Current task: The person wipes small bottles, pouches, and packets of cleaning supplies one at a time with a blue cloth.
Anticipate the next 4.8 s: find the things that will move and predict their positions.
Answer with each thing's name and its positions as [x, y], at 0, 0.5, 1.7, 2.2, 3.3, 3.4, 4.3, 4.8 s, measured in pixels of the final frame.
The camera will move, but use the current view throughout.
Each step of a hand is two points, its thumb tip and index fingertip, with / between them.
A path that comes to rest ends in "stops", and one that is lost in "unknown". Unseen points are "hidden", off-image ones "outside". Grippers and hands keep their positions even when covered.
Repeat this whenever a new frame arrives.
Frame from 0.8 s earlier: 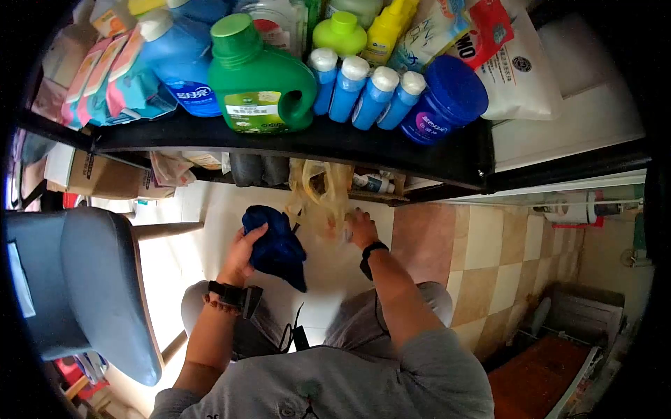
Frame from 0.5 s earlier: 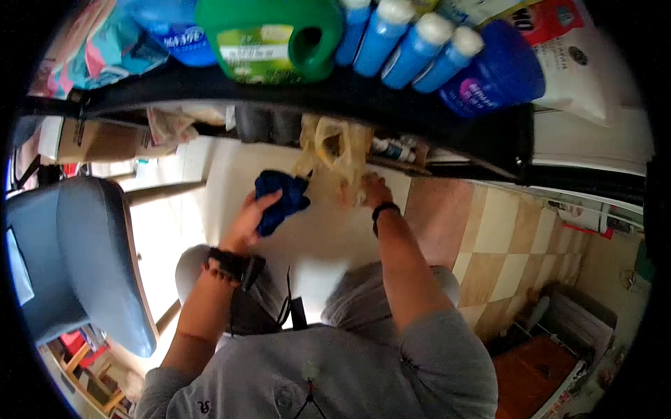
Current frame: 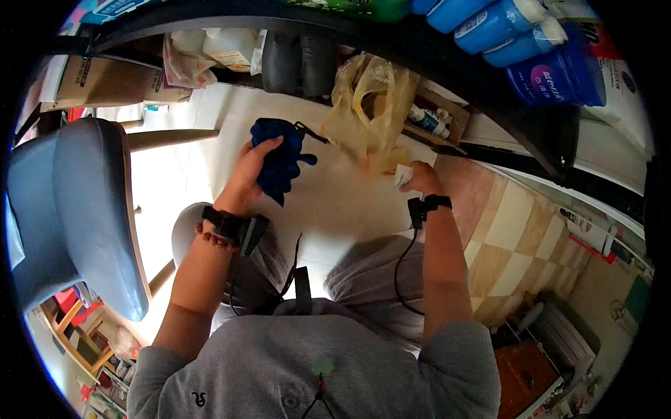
blue cloth: [279, 157] [270, 154] [285, 167] [320, 188] [300, 190] [300, 197] [324, 199] [361, 192]
red soap packet: [367, 163] [367, 163] [377, 169] [339, 210] [309, 223] [320, 213] [263, 153] [287, 183]
small white sachet: [403, 175] [365, 212] stops
left hand: [280, 139]/[286, 140] [264, 134]/[274, 134] [262, 147]/[290, 146] [322, 208]/[336, 183] [302, 189]/[318, 175] [302, 184]/[326, 179] [235, 154]/[273, 140] [273, 156]/[308, 162]
right hand: [400, 191]/[406, 164] [388, 175]/[395, 158] [384, 179]/[391, 159] [335, 227]/[336, 188] [323, 237]/[347, 157] [339, 230]/[364, 146] [351, 194]/[342, 167] [315, 269]/[301, 253]

